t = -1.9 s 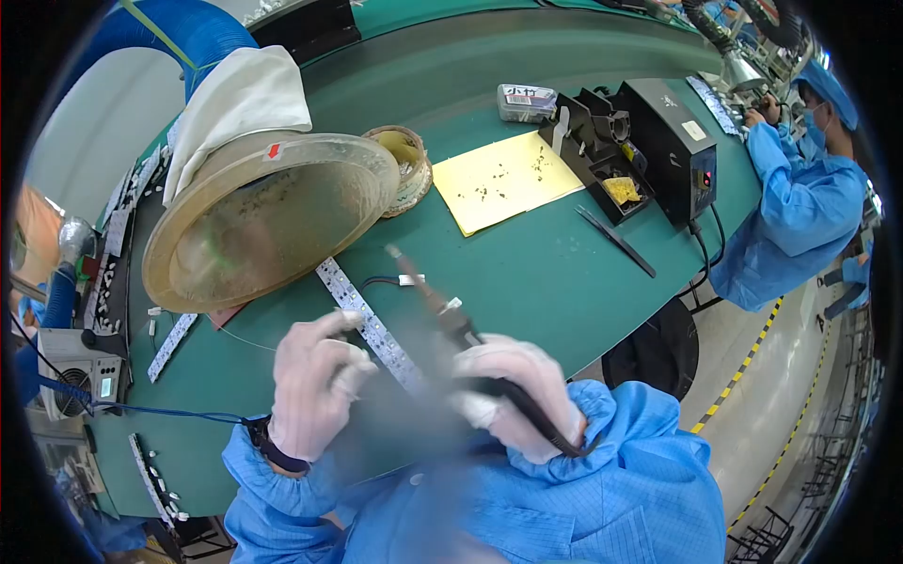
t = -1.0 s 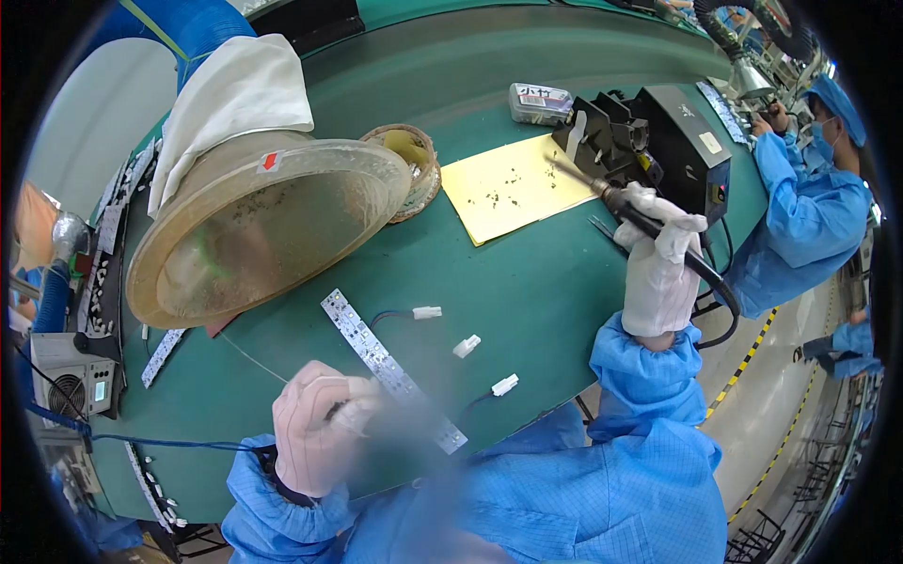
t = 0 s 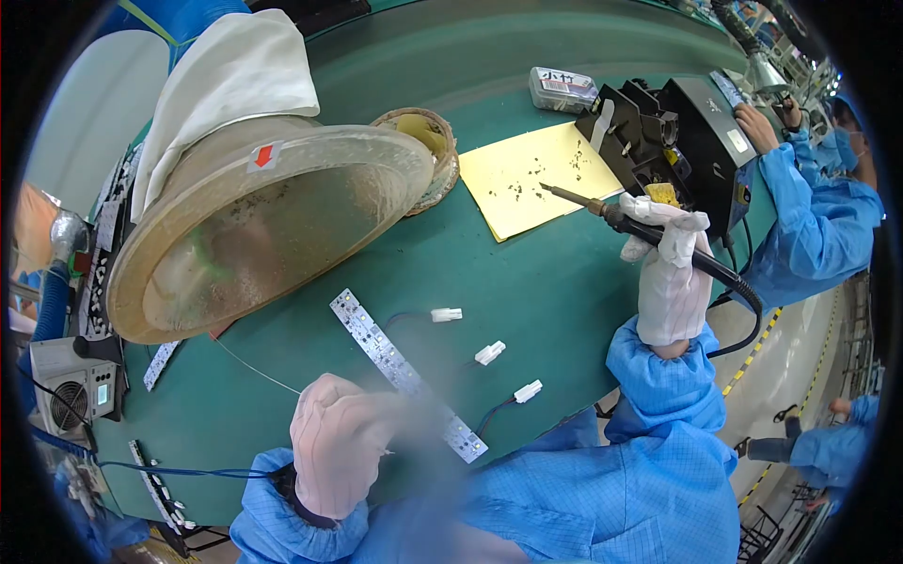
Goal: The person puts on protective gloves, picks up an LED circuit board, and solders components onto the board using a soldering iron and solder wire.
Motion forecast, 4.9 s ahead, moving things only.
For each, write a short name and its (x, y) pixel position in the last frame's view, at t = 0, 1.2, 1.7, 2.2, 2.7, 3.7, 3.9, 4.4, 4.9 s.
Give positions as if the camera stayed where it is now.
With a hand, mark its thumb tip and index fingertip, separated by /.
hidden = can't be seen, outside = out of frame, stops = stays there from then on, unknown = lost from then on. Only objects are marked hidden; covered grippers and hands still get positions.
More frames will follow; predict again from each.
black-handled soldering iron: (625, 224) (617, 225) (623, 216) (627, 189) (626, 190) (656, 189) (662, 191) (645, 158) (601, 134)
left hand: (415, 430)/(399, 411) (394, 433)/(396, 414) (388, 437)/(402, 416) (388, 431)/(398, 410) (386, 424)/(396, 405) (411, 426)/(398, 417) (409, 425)/(397, 414) (404, 427)/(394, 414) (401, 421)/(392, 410)
right hand: (694, 217)/(638, 208) (658, 216)/(619, 207) (676, 195)/(625, 195) (681, 164)/(628, 169) (670, 168)/(629, 177) (705, 177)/(664, 171) (709, 179)/(669, 177) (704, 174)/(644, 147) (648, 142)/(589, 122)

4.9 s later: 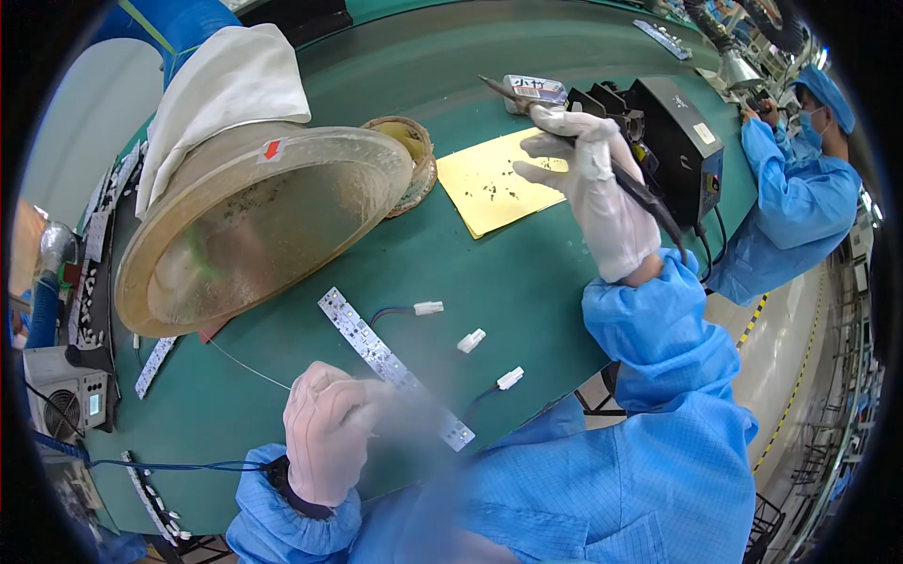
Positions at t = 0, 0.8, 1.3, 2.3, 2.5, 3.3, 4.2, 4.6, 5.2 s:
black-handled soldering iron: (563, 131) (564, 132) (570, 135) (578, 141) (573, 148) (559, 156) (582, 262) (483, 218) (509, 331)
thin silver solder wire: (262, 375) (266, 376) (266, 376) (267, 374) (266, 375) (266, 374) (218, 381) (209, 386) (217, 380)
left hand: (390, 409)/(380, 397) (394, 414)/(383, 401) (396, 414)/(384, 401) (396, 411)/(381, 397) (397, 412)/(382, 399) (393, 412)/(380, 398) (322, 368)/(317, 362) (318, 359)/(304, 351) (334, 370)/(317, 364)
right hand: (605, 135)/(553, 121) (589, 133)/(548, 110) (596, 132)/(555, 114) (603, 134)/(565, 120) (591, 138)/(559, 125) (591, 147)/(540, 140) (587, 278)/(586, 246) (472, 221)/(463, 191) (563, 301)/(529, 305)

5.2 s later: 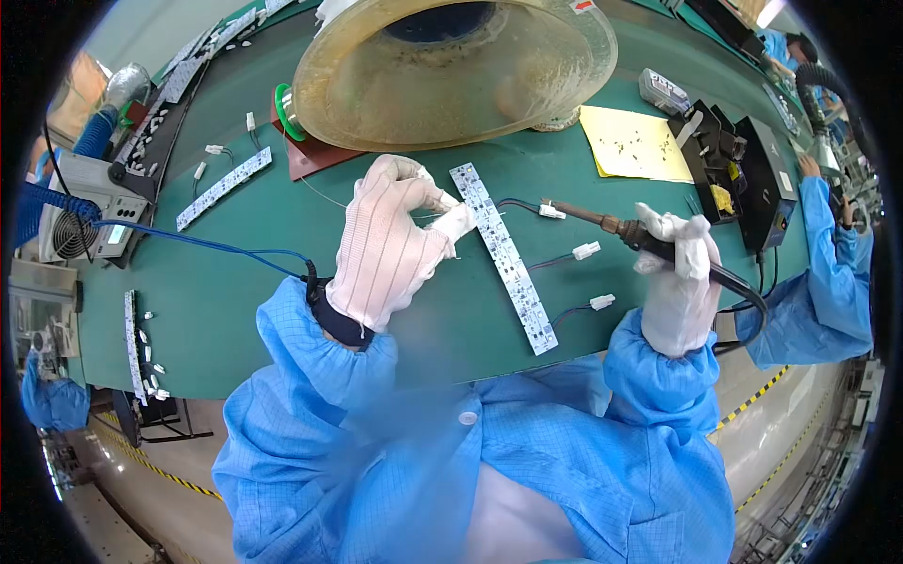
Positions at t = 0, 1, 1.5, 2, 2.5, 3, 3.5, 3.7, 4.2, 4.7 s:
black-handled soldering iron: (642, 238) (617, 235) (615, 236) (707, 218) (703, 210) (699, 210) (696, 209) (697, 209) (699, 210) (695, 225)
thin silver solder wire: (323, 196) (328, 197) (329, 197) (344, 187) (360, 166) (371, 165) (367, 167) (366, 167) (365, 168) (338, 201)
left hand: (465, 224)/(444, 216) (467, 229)/(451, 218) (468, 229)/(454, 215) (467, 216)/(458, 206) (469, 217)/(459, 206) (471, 218)/(461, 206) (468, 217)/(452, 212) (468, 218)/(453, 212) (468, 222)/(461, 211) (445, 232)/(449, 216)
right hand: (695, 222)/(660, 225) (672, 205)/(630, 214) (672, 204)/(632, 221) (745, 215)/(716, 210) (726, 205)/(709, 204) (716, 206)/(704, 205) (713, 206)/(703, 205) (711, 207)/(705, 205) (715, 209)/(705, 207) (726, 222)/(705, 221)

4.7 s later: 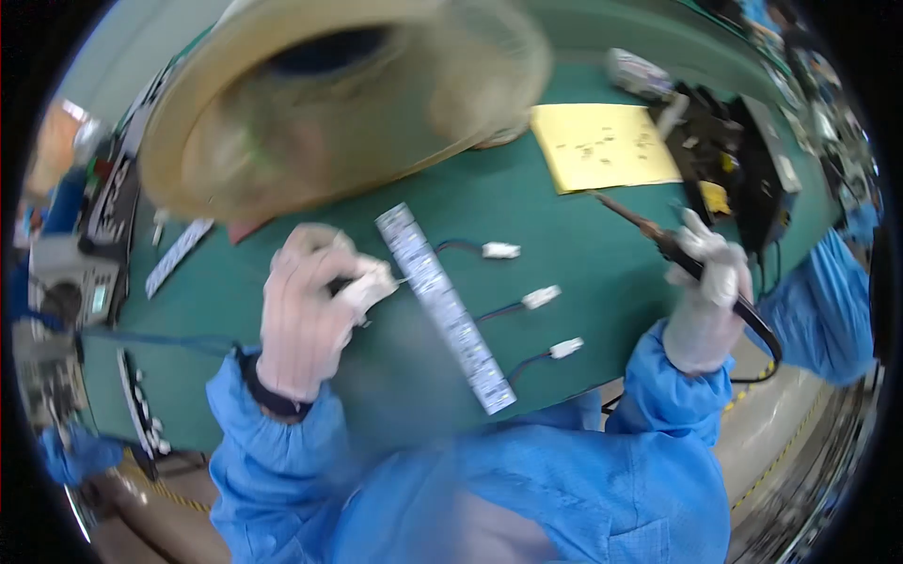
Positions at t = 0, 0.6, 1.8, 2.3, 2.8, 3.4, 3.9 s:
black-handled soldering iron: (679, 254) (498, 328) (488, 320) stops
right hand: (719, 249)/(692, 246) (540, 379)/(516, 343) (519, 362)/(506, 340) (514, 362)/(502, 337) (505, 364)/(494, 339) (510, 369)/(511, 340) (502, 371)/(495, 340)

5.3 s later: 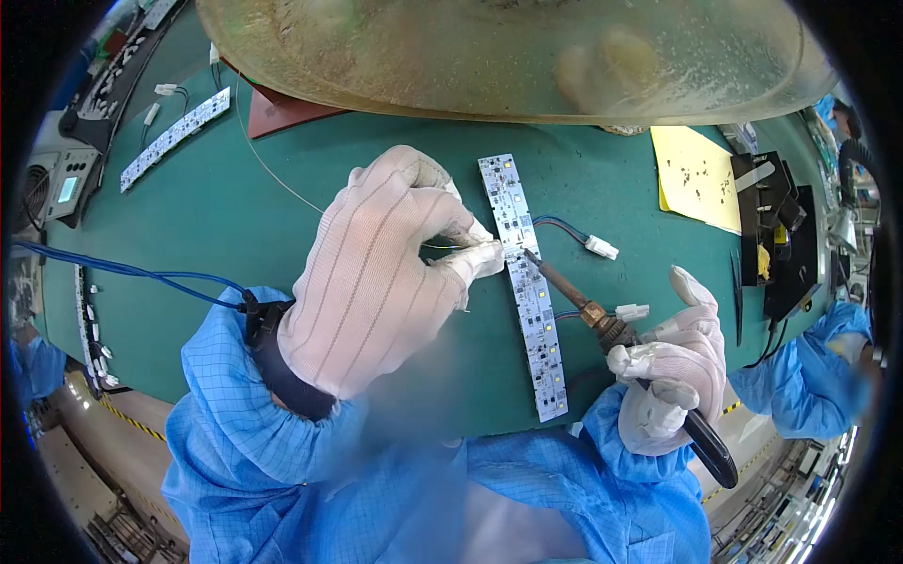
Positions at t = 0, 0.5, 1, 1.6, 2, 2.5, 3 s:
right hand: (662, 403)/(611, 355) (670, 410)/(620, 357) (645, 391)/(611, 356) (678, 421)/(614, 358) (690, 426)/(607, 358) (695, 423)/(619, 359) (698, 412)/(619, 359)

